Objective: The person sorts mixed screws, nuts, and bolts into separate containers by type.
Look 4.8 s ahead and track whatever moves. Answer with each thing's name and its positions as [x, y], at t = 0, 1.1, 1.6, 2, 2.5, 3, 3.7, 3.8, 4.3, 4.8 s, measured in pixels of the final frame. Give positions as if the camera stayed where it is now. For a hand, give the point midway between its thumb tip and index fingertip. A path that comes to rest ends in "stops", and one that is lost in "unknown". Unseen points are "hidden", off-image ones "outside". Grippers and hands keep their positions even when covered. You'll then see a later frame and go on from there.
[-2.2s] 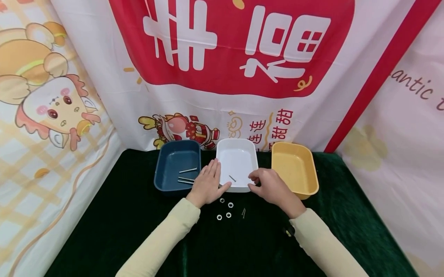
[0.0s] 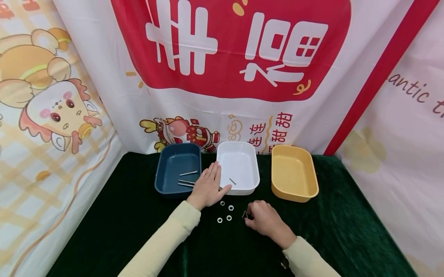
small thin screw: [246, 215] [251, 212] [250, 205] [253, 195] [247, 183] [245, 173] [236, 180] stops
right hand: [243, 218] [250, 215] [250, 208] [250, 197] [246, 185] [243, 174] [238, 171] [238, 171] [242, 173] [241, 183]

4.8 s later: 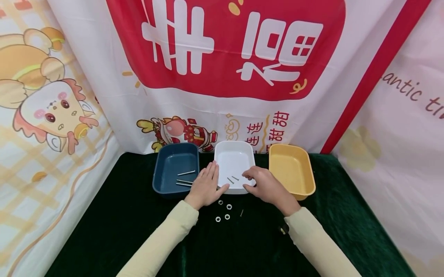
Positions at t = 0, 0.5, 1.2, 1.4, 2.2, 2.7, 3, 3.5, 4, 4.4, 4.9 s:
small thin screw: [241, 213] [241, 213] [241, 213] [241, 213] [241, 215] [241, 214] [243, 213] [242, 206] [242, 196] [242, 183] [242, 174]
right hand: [239, 182] [239, 201] [240, 210] [239, 211] [239, 214] [240, 215] [240, 214] [241, 208] [240, 197] [240, 184] [240, 177]

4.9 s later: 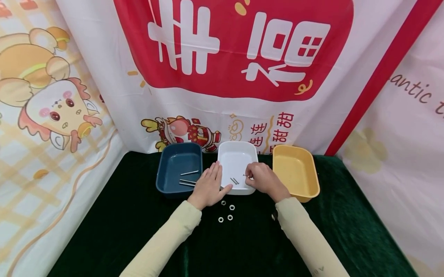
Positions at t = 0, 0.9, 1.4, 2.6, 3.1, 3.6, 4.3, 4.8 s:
right hand: [244, 177] [241, 170] [252, 171] [302, 181] unknown

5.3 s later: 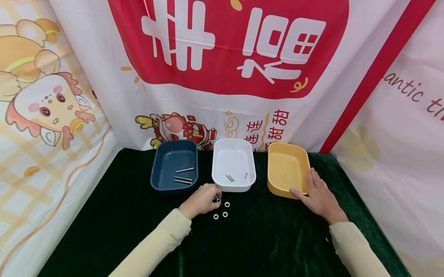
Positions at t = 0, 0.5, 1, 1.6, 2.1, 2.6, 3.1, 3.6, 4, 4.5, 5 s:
silver hex nut: [219, 200] [221, 202] [233, 204] [263, 200] [278, 182] [283, 172] hidden hidden hidden hidden hidden
left hand: [217, 201] [219, 204] [231, 207] [262, 201] [277, 183] [282, 173] [271, 171] [246, 186] [223, 199] [213, 210] [213, 217]

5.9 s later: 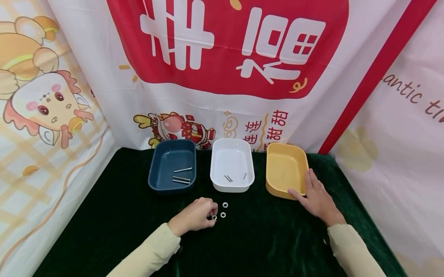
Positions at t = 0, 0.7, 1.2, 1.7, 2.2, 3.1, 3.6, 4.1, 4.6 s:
silver hex nut: [214, 218] [220, 214] [237, 206] [258, 193] [268, 177] [271, 170] [273, 166] stops
left hand: [212, 218] [219, 215] [236, 208] [256, 195] [267, 179] [273, 172] [261, 172] [234, 187] [224, 199]

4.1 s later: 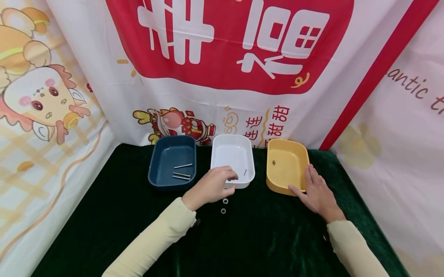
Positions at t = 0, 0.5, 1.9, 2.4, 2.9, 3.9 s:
silver hex nut: [225, 201] [225, 201] [225, 202] [225, 202] [237, 200] [274, 186]
left hand: [234, 184] [224, 196] [223, 203] [224, 204] [236, 201] [271, 189]

